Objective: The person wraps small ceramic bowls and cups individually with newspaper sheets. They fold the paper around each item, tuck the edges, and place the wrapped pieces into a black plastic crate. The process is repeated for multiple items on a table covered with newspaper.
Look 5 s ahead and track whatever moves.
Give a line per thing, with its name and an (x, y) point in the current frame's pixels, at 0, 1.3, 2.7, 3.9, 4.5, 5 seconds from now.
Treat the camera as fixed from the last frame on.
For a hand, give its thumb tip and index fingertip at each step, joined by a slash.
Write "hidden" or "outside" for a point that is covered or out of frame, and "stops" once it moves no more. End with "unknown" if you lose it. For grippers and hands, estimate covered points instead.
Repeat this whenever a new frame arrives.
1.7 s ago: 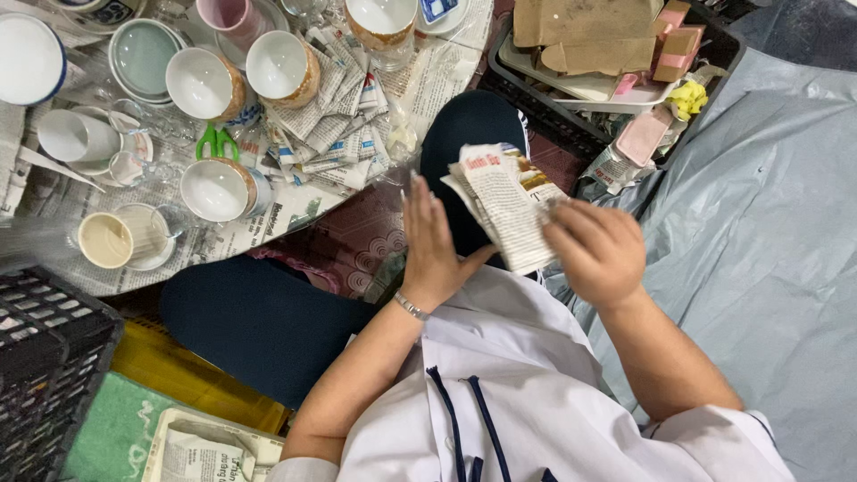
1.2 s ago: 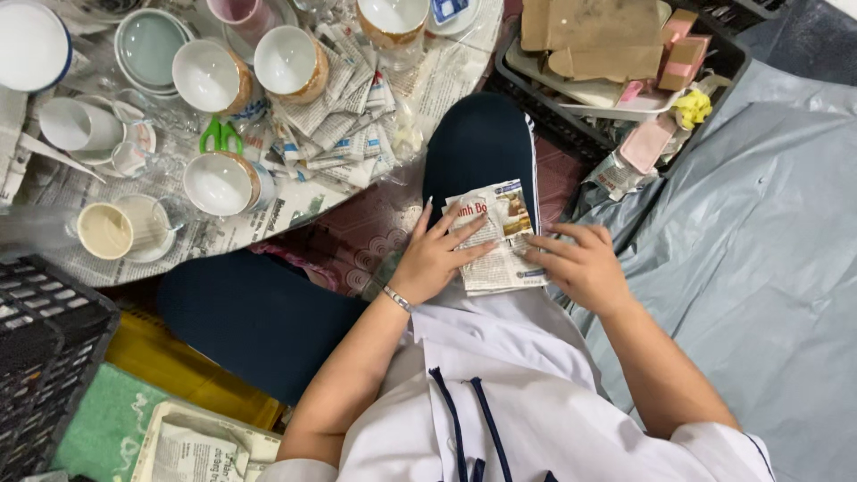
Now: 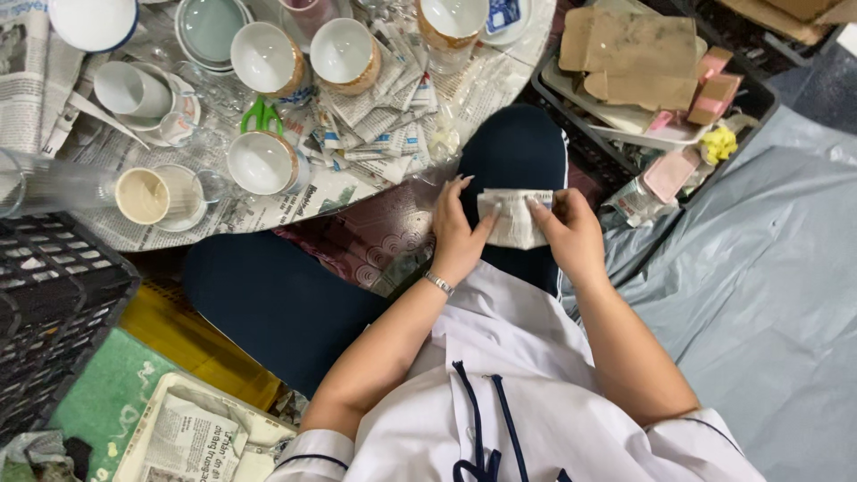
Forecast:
orange patterned cup with white interior: (345, 55) (374, 46) (369, 55) (366, 40) (345, 45) (345, 45)
small folded newspaper piece: (514, 217) (340, 85) (333, 77) stops
left hand: (493, 214)/(466, 177) (351, 101)/(373, 132) (391, 146)/(336, 103) (398, 157)/(366, 114) (398, 177)/(395, 169) (388, 195)/(381, 193)
right hand: (532, 202)/(542, 198) (383, 98)/(382, 77) (370, 97)/(367, 85) (361, 86)/(357, 31) outside outside

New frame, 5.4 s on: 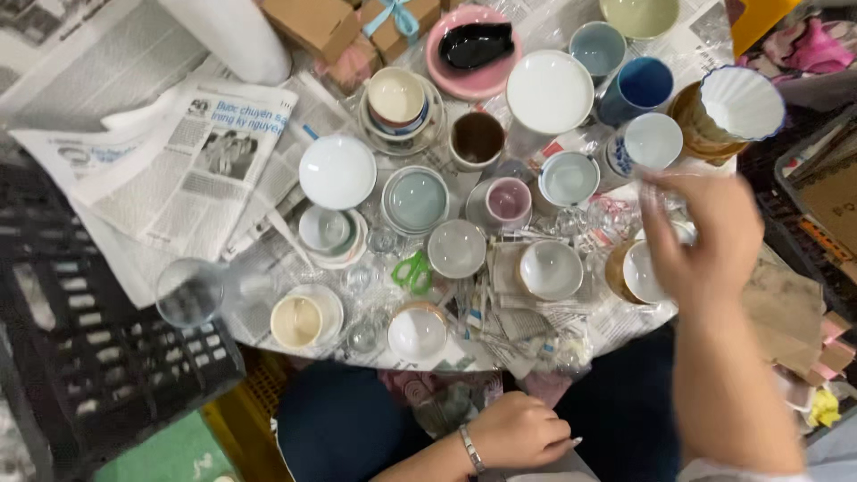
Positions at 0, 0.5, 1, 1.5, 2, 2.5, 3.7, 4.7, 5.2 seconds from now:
orange and blue patterned cup with white interior: (418, 331) (418, 331) (418, 331) (418, 331) (423, 359) (415, 332) (399, 315) stops
left hand: (571, 446)/(545, 445) (597, 473)/(570, 464) (492, 410)/(486, 398) (378, 393)/(347, 367) (393, 377)/(341, 354) (382, 361)/(365, 348) (414, 418)/(396, 402) (491, 420)/(488, 411) (482, 414)/(476, 413)
right hand: (649, 197)/(654, 181) (705, 321)/(705, 314) (621, 355)/(631, 360) (503, 445)/(497, 426) (414, 409)/(418, 357) (405, 379)/(414, 325) (538, 393)/(541, 369) (555, 397)/(559, 396) (528, 392)/(536, 400)

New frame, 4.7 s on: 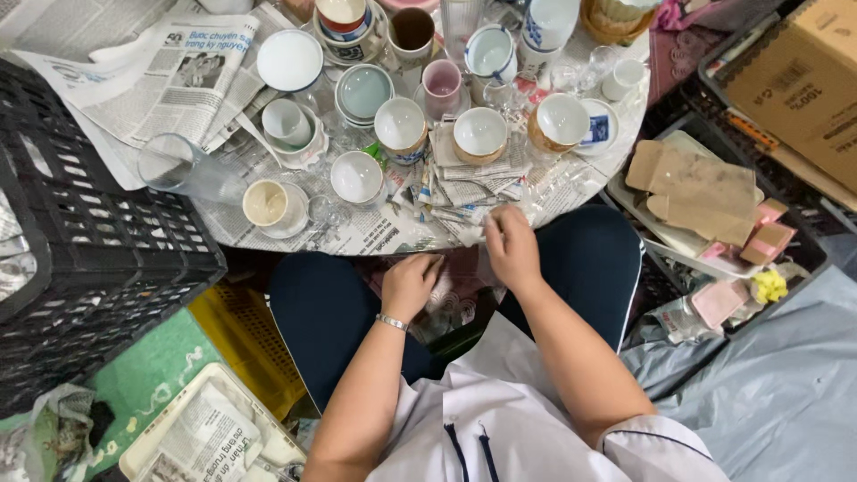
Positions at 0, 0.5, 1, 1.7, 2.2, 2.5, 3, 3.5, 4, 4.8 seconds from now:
orange patterned cup with white interior: (479, 135) (479, 135) (479, 135) (491, 142) (478, 143) (478, 143) (478, 143) (478, 143) (478, 143) (481, 159)
left hand: (439, 263)/(437, 258) (430, 255)/(426, 258) (427, 241)/(419, 257) (466, 197)/(456, 161) (432, 238)/(426, 217) (427, 233)/(418, 217) (425, 234)/(415, 197) (424, 233)/(410, 195) (427, 224)/(417, 190) (447, 165)/(434, 140)
right hand: (486, 225)/(490, 225) (468, 234)/(477, 243) (471, 185)/(480, 153) (487, 177)/(491, 167) (477, 177)/(480, 149) (478, 182)/(485, 153) (454, 226)/(444, 215) (467, 202)/(459, 188) (443, 164)/(439, 125) (468, 191)/(472, 131)

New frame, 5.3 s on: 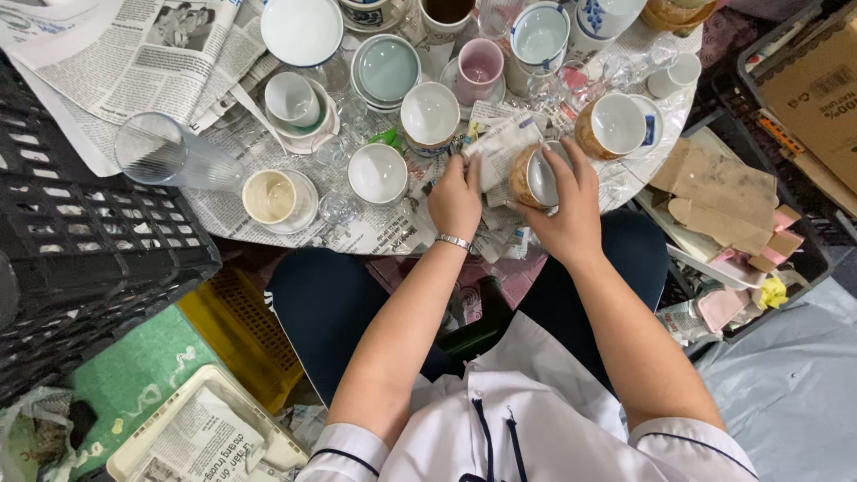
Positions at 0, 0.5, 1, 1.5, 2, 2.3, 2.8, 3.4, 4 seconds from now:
orange patterned cup with white interior: (540, 175) (515, 159) (504, 146) (531, 155) (524, 155) (515, 157) (513, 156) (524, 153) (522, 158)
small folded newspaper piece: (501, 150) (463, 186) (441, 219) (476, 137) (490, 168) stops
left hand: (477, 157)/(470, 166) (425, 195)/(422, 207) (406, 220)/(409, 234) (450, 173)/(433, 152) (500, 211)/(499, 193) (479, 228)/(478, 209) (473, 247)/(464, 217) (516, 244)/(487, 180) (505, 229)/(486, 183)
right hand: (517, 209)/(548, 149) (498, 206)/(499, 153) (482, 184)/(487, 138) (514, 185)/(538, 133) (504, 188)/(521, 145) (495, 191)/(499, 150) (490, 188)/(493, 152) (510, 190)/(508, 147) (506, 193)/(513, 157)

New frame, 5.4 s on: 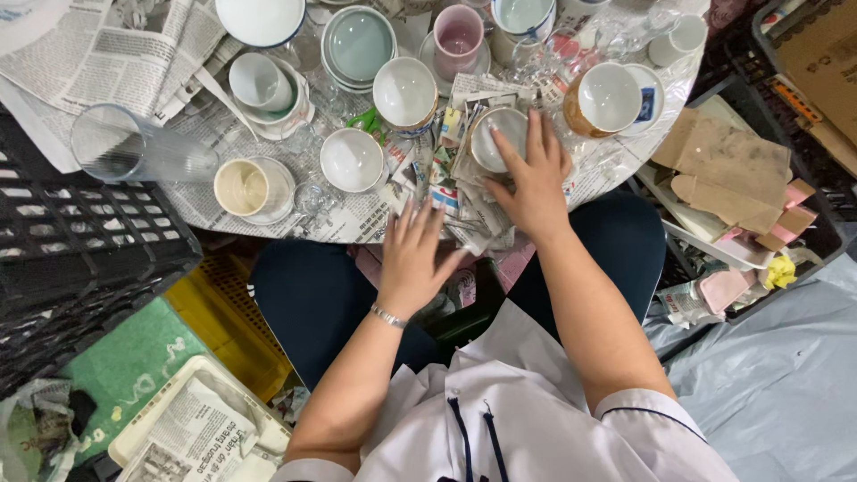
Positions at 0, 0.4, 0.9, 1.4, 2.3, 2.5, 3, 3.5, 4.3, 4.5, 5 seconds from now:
newspaper sheet with blue panel: hidden hidden hidden (447, 227) (441, 232) (422, 229) (448, 225) (444, 234) (430, 244) (422, 249) (456, 268)
left hand: (460, 253)/(438, 208) (433, 214)/(420, 211) (438, 218)/(431, 217) (457, 236)/(436, 202) (431, 245)/(403, 203) (408, 252)/(379, 213) (447, 270)/(435, 224) (447, 265)/(411, 208) (396, 253)/(408, 237) (381, 248)/(395, 265) (381, 247)/(396, 245)
right hand: (488, 187)/(493, 133) (504, 220)/(516, 181) (462, 232)/(448, 202) (465, 227)/(451, 193) (462, 226)/(454, 195) (457, 244)/(454, 199) (471, 245)/(461, 220) (473, 241)/(453, 240) (454, 255)/(450, 215) (458, 247)/(476, 186) (499, 214)/(499, 198)

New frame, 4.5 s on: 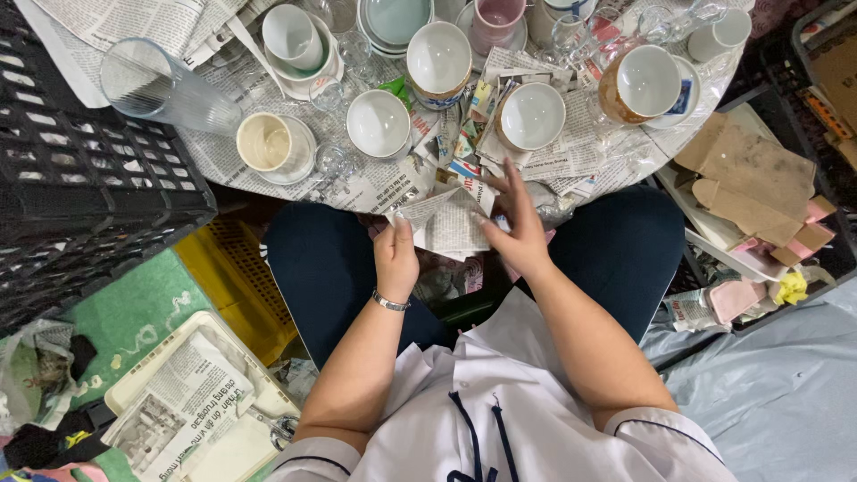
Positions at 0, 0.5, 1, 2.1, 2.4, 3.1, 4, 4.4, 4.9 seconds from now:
newspaper sheet with blue panel: (443, 224) (476, 245) (487, 232) (501, 191) (513, 227) (634, 280) (608, 276) (609, 256) (606, 260)
left hand: (402, 219)/(413, 238) (401, 218)/(416, 219) (430, 220)/(433, 215) (405, 212)/(402, 232) (431, 220)/(431, 228) (638, 425)/(669, 421) (601, 359)/(610, 307) (591, 366)/(619, 309) (450, 268)/(451, 244)
right hand: (481, 224)/(505, 164) (526, 194)/(529, 177) (549, 183)/(556, 169) (587, 166)/(585, 160) (575, 209)/(587, 192) (712, 281)/(720, 282) (593, 309)/(609, 282) (610, 261)/(645, 219) (594, 258)/(653, 215)

